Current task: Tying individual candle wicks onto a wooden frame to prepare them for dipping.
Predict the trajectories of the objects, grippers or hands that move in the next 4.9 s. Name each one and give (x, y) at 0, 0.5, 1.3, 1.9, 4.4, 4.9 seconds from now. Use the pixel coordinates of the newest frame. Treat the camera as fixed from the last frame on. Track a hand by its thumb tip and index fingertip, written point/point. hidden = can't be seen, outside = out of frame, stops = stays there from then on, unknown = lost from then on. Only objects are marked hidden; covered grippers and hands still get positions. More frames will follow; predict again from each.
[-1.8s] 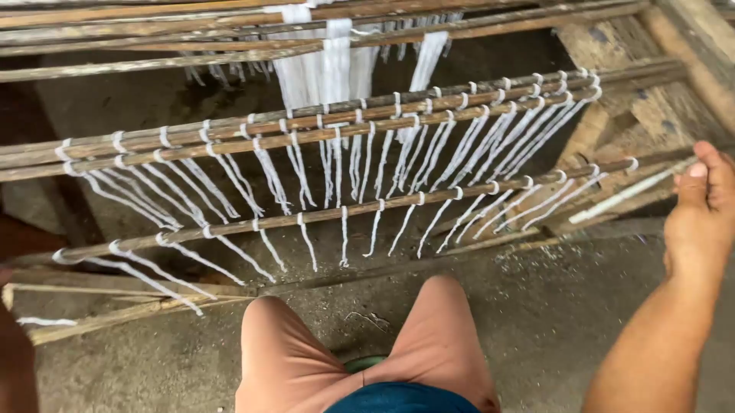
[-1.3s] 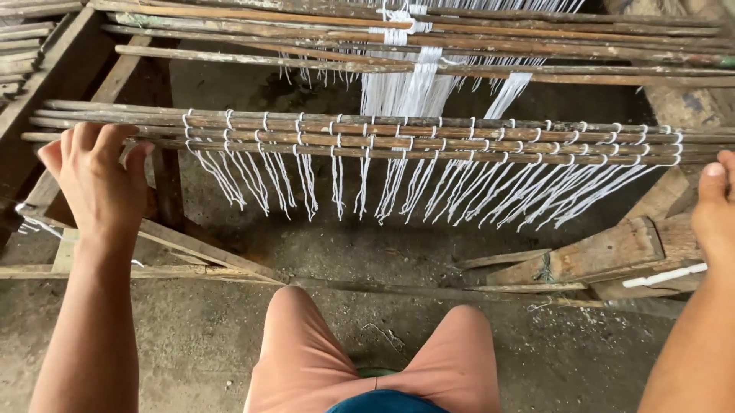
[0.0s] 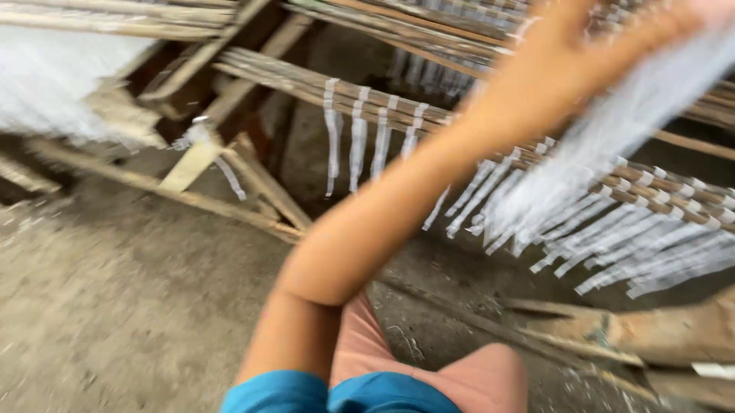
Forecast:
mottled grey wooden rod: hidden (433, 184) (543, 239) stops
bundle of white wicks: (510, 155) (455, 241) (449, 246) (447, 247) (414, 205) (362, 200)

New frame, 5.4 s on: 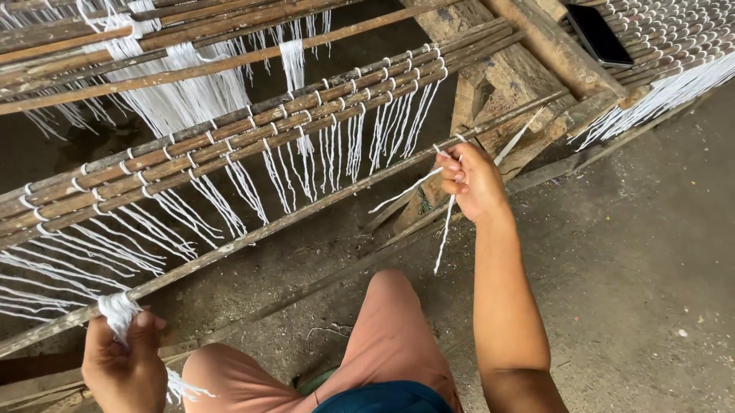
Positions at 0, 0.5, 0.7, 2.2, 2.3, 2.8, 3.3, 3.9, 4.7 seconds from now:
bundle of white wicks: (122, 319) (127, 318) (127, 319) (139, 315) (136, 320) (124, 323) (138, 317) (138, 321) (119, 317)
left hand: (143, 313)/(148, 320) (152, 310)/(151, 313) (152, 309)/(152, 315) (146, 309)/(156, 298) (148, 317)/(144, 311) (143, 311)/(146, 313) (152, 314)/(145, 320) (133, 319)/(142, 308) (127, 318)/(131, 315)
right hand: (450, 153)/(456, 159) (471, 141)/(465, 145) (476, 133)/(459, 136) (197, 255)/(195, 251) (253, 229)/(242, 224) (425, 156)/(419, 172) (335, 240)/(343, 250) (187, 267)/(182, 267) (343, 198)/(334, 212)

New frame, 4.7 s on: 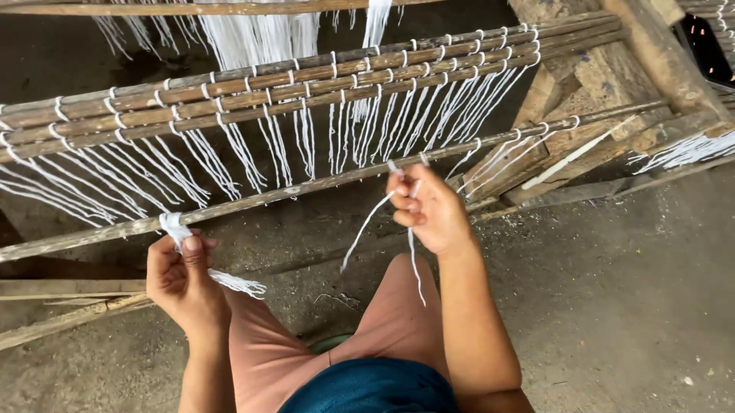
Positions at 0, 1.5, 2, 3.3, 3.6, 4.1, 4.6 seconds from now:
left hand: (190, 241)/(191, 239) (187, 245)/(200, 239) (181, 245)/(189, 238) (182, 251)/(189, 241) (182, 254)/(185, 247) (186, 254)/(190, 247) (200, 238)/(192, 231)
right hand: (414, 168)/(401, 181) (197, 231)/(195, 222) (233, 224)/(228, 217) (304, 257)/(314, 260) (234, 254)/(222, 253) (189, 238)/(189, 232) (205, 229)/(208, 226)

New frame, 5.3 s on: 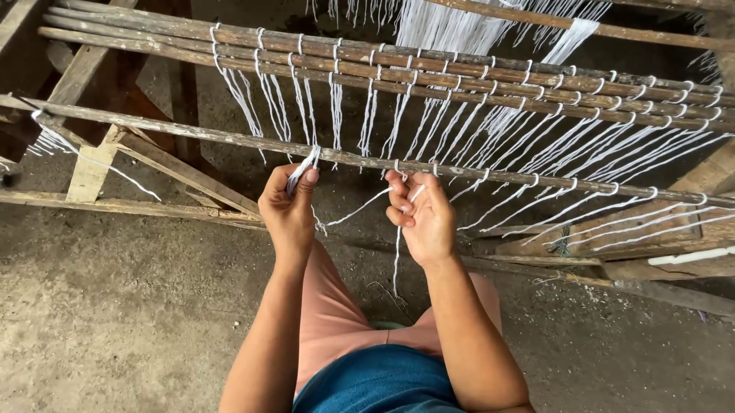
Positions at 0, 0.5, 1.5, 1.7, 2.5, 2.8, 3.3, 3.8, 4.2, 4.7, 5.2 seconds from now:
bundle of white wicks: (302, 172) (303, 175) (270, 156) (253, 150) (259, 157) (259, 161) (228, 150) (228, 157) (229, 158) hidden hidden
left hand: (314, 168)/(312, 173) (316, 174)/(311, 169) (257, 168)/(262, 163) (243, 158)/(250, 157) (250, 173)/(256, 169) (250, 179)/(256, 176) (217, 162)/(226, 162) (220, 170)/(227, 171) (225, 173)/(226, 174) (177, 137)/(183, 141) (178, 140)/(187, 142)
right hand: (428, 172)/(400, 179) (358, 229)/(361, 232) (304, 161)/(303, 152) (329, 156)/(328, 153) (314, 219)/(316, 224) (292, 246)/(302, 260) (275, 160)/(273, 161) (296, 215)/(290, 227) (260, 205)/(262, 218) (253, 149)/(239, 156) (266, 206)/(256, 216)

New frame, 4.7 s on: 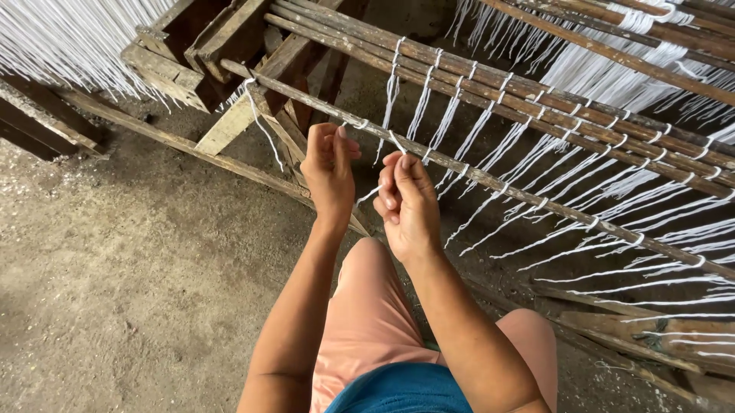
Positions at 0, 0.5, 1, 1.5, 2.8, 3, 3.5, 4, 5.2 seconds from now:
mottled grey wooden rod: (500, 186) (500, 186) (500, 186) (539, 192) (546, 127) stops
smooth brown wooden rod: (643, 65) (643, 65) (643, 65) (643, 65) hidden hidden (526, 177) (500, 164) (538, 214)
bundle of white wicks: outside outside hidden hidden hidden outside (543, 275) (534, 246) (503, 239)
left hand: (340, 130)/(343, 134) (337, 132)/(342, 135) (321, 112)/(315, 100) (325, 77)/(325, 77) unknown
right hand: (403, 157)/(387, 160) (376, 207)/(362, 214) (616, 365)/(592, 332) outside unknown

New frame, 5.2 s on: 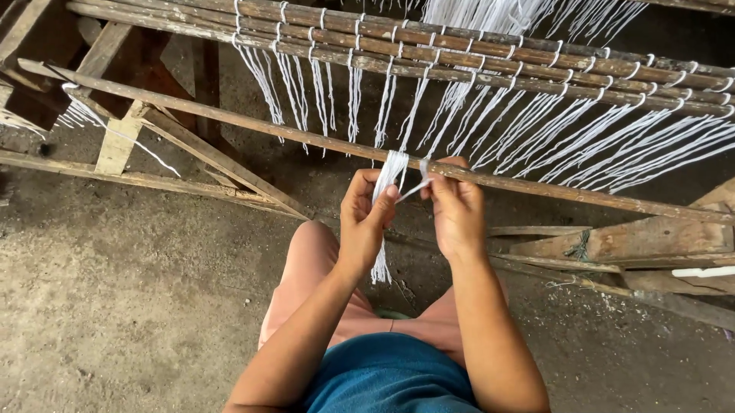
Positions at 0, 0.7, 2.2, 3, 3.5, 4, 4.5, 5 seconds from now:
bundle of white wicks: (387, 189) (377, 182) (385, 181) (382, 174) (373, 173) (374, 175) (383, 175) (383, 173)
left hand: (393, 188)/(393, 184) (384, 184)/(375, 192) (388, 180)/(390, 177) (387, 181)/(389, 179) (382, 177)/(376, 180) (380, 183)/(371, 187) (382, 177)/(382, 172) (381, 179)/(390, 178)
right hand: (433, 171)/(432, 172) (530, 204)/(524, 191) (413, 175)/(407, 165) (433, 168)/(435, 163) (662, 214)/(645, 225) (663, 215)/(647, 207) (418, 205)/(413, 203) (425, 159)/(420, 160)

